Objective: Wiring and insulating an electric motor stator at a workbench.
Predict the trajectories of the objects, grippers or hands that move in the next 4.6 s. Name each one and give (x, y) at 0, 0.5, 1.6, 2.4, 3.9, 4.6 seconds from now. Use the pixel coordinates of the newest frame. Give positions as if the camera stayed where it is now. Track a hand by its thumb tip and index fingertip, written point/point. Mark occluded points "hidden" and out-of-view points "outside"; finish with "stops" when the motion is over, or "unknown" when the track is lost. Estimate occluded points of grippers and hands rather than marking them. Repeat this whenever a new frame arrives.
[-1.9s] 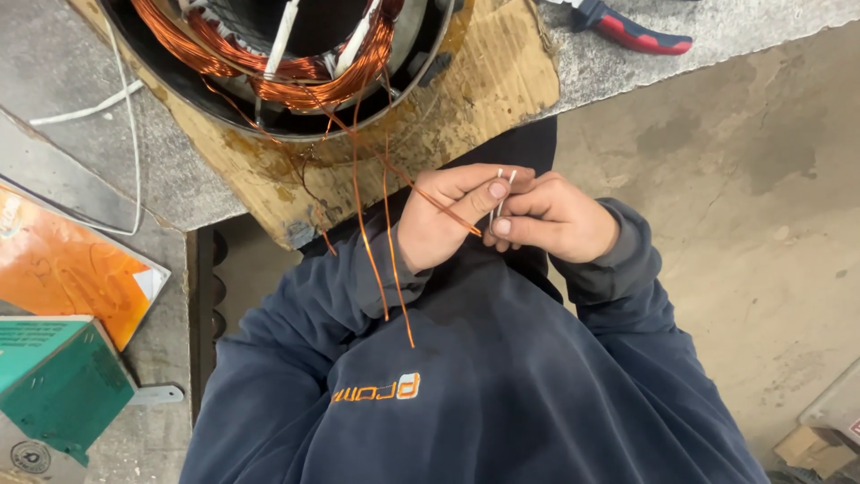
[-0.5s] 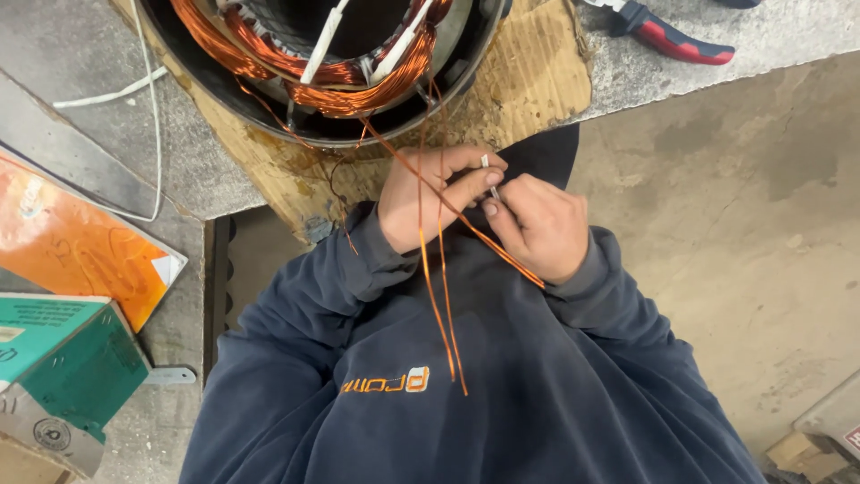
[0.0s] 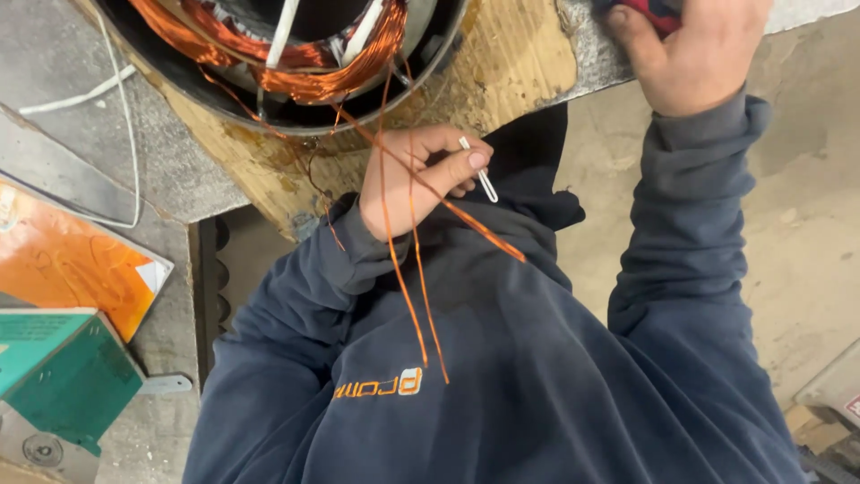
red and blue cutting pliers: (648, 11) (541, 222) (522, 222) (609, 166) (758, 121) (758, 121)
thin white insulating sleeve: (480, 172) (487, 177) (491, 178) (477, 163) (477, 197) hidden
thick double copper lead wire: (437, 196) (437, 196) (437, 196) (437, 196) (522, 69) (550, 189)
left hand: (480, 151)/(489, 152) (488, 160)/(494, 155) (493, 164)/(494, 152) (482, 153)/(485, 140) (445, 198)/(459, 169) (458, 269)/(478, 251)
right hand: (632, 38)/outside (538, 251)/(520, 217) (523, 251)/(503, 197) (588, 181)/(593, 144) (551, 55)/(564, 40) (449, 230)/(456, 214)

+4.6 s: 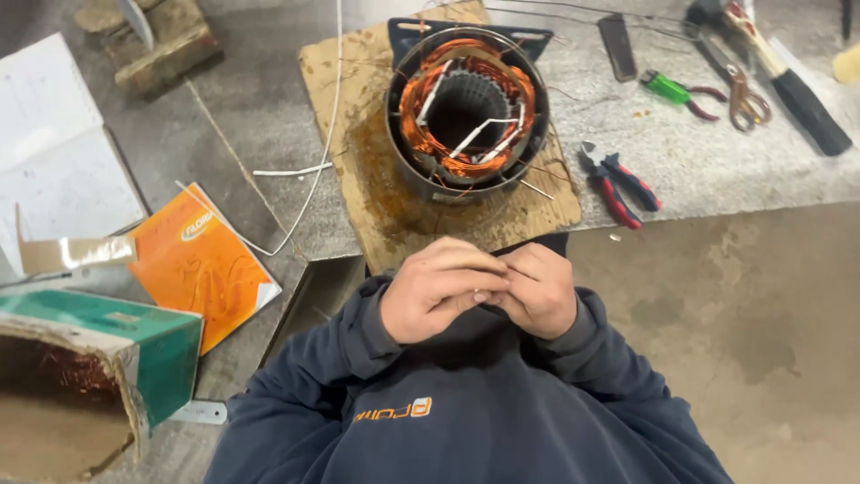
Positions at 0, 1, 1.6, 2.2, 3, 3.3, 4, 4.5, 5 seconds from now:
thin white insulating sleeve: hidden (681, 96) (655, 63) (642, 69) (637, 81) (627, 98) (639, 98) (657, 110) (653, 107)
thin copper lead wire: hidden (497, 119) (561, 105) (551, 109) (549, 114) (545, 122) (559, 134) (568, 135) hidden
left hand: (487, 296)/(503, 282) (480, 127)/(493, 126) (539, 126)/(545, 98) (539, 129)/(540, 97) (537, 132)/(543, 105) (536, 132)/(544, 108) (538, 146)/(543, 140) (548, 139)/(556, 148) (547, 157)/(549, 174)
right hand: (481, 288)/(490, 274) (651, 119)/(647, 111) (634, 61)/(632, 49) (617, 69)/(620, 47) (600, 82)/(610, 55) (578, 90)/(589, 68) (577, 104)/(586, 93) (576, 116)/(589, 102) (572, 117)/(586, 108)

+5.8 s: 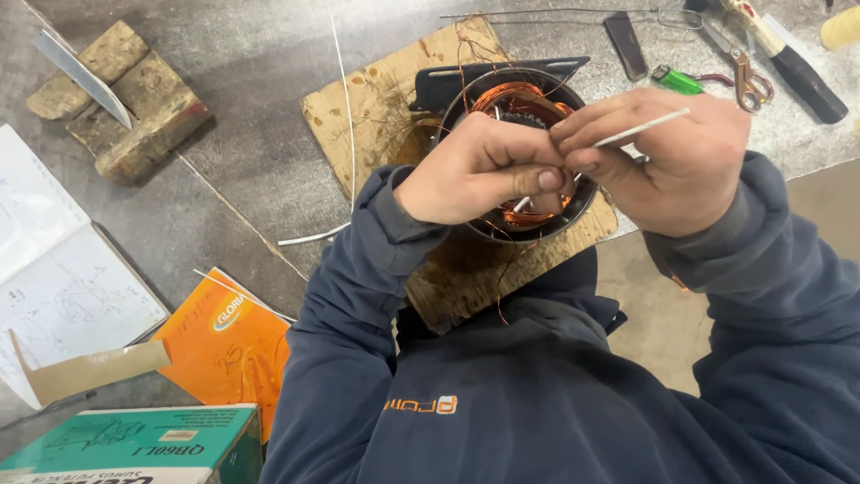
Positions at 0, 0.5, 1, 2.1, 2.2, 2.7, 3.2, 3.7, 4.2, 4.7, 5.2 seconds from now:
thin white insulating sleeve: (634, 130) (590, 141) (587, 162) hidden hidden hidden hidden hidden hidden hidden hidden
left hand: (555, 180)/(561, 189) (545, 179)/(558, 160) (553, 184)/(567, 158) (555, 172)/(567, 186) (556, 174)/(569, 187) (555, 170)/(561, 181) (553, 177)/(554, 190) (549, 179)/(549, 189) (564, 185)/(560, 191) (559, 182)/(556, 194) (566, 180)/(560, 188)
right hand: (562, 143)/(575, 134) (598, 159)/(597, 118) (639, 162)/(610, 143) (615, 176)/(595, 156) (613, 174)/(593, 157) (597, 176)/(584, 153) (608, 179)/(586, 158) (610, 179)/(584, 158) (605, 177)/(580, 160) (606, 184)/(585, 163) (602, 184)/(583, 160)

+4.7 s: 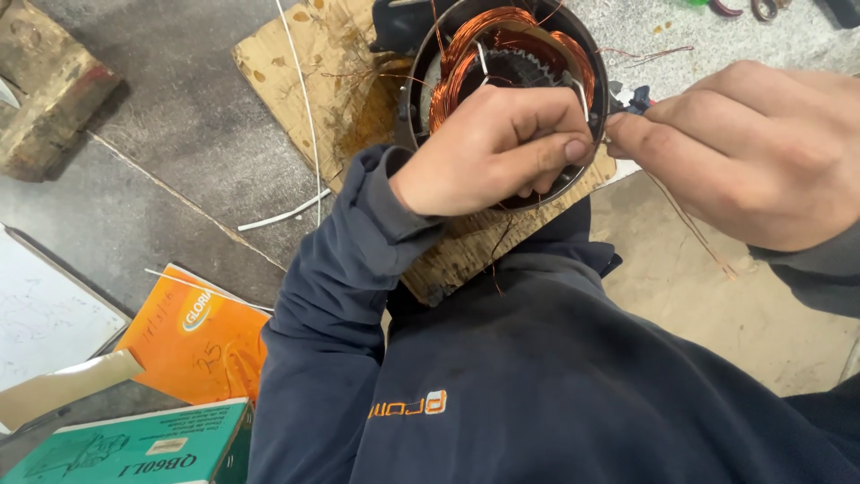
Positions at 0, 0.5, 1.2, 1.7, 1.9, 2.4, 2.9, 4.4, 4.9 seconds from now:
thin white insulating sleeve: hidden hidden hidden hidden hidden hidden (630, 124) hidden (651, 122)
thin copper lead wire: (599, 141) (597, 140) (602, 146) (596, 145) (597, 147) (593, 142) (566, 133) (600, 135) (582, 127)
left hand: (582, 147)/(578, 161) (592, 146)/(583, 154) (595, 153)/(589, 149) (569, 152)/(573, 155) (583, 159)/(580, 156) (590, 154)/(589, 154) (551, 136)/(552, 147) (597, 145)/(591, 140) (571, 134)/(571, 129)
right hand: (643, 145)/(618, 121) (639, 147)/(615, 117) (656, 140)/(622, 126) (661, 149)/(632, 121) (663, 149)/(630, 122) (645, 156)/(609, 125) (712, 137)/(722, 75) (646, 151)/(613, 121) (712, 140)/(726, 81)

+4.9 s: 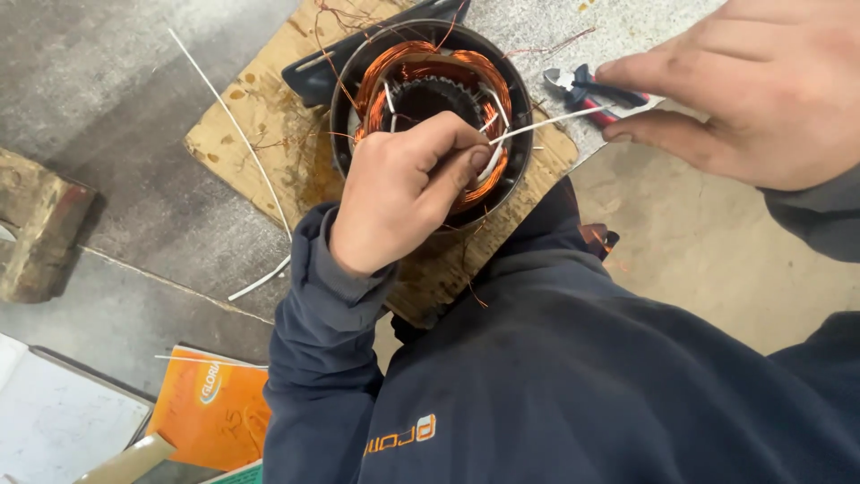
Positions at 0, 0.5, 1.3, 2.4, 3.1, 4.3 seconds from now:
thin white insulating sleeve: (551, 122) (505, 221) (476, 257) (498, 269) (476, 286) (516, 164)
thin copper lead wire: (490, 142) hidden hidden hidden (472, 249) (478, 185)
left hand: (481, 151)/(482, 146) (458, 193)/(469, 173) (451, 238)/(464, 232) (461, 246)/(477, 238) (471, 250)/(468, 241) (484, 205)/(496, 183)
right hand: (624, 121)/(609, 68) (526, 226)/(505, 196) (497, 283)/(491, 277) (503, 283)/(492, 295) (472, 261)/(470, 250) (511, 178)/(496, 149)

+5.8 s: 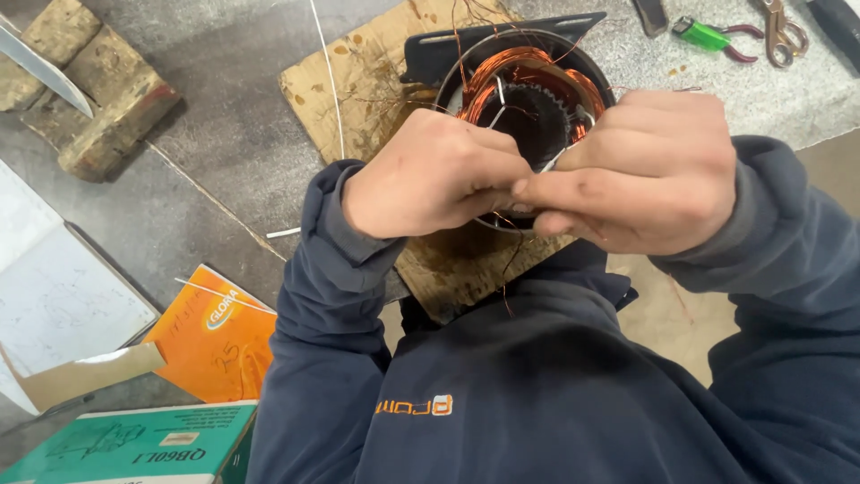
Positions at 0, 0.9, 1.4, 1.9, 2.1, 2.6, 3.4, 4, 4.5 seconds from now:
thick double copper lead wire: (628, 280) (628, 280) (628, 280) (628, 280) (628, 280) (628, 280) (628, 280) (660, 198) hidden
thin copper lead wire: (516, 198) (530, 202) (525, 197) (534, 193) (546, 186) hidden hidden hidden hidden
left hand: (516, 207)/(529, 190) (508, 209)/(524, 191) (504, 198)/(518, 186) (510, 195)/(528, 183) (527, 190)/(543, 181) (547, 287)/(533, 275) (688, 180)/(695, 157) (761, 149)/(762, 163) (735, 258)/(709, 153)
right hand: (534, 231)/(536, 175) (529, 210)/(557, 191) (536, 213)/(561, 194) unknown

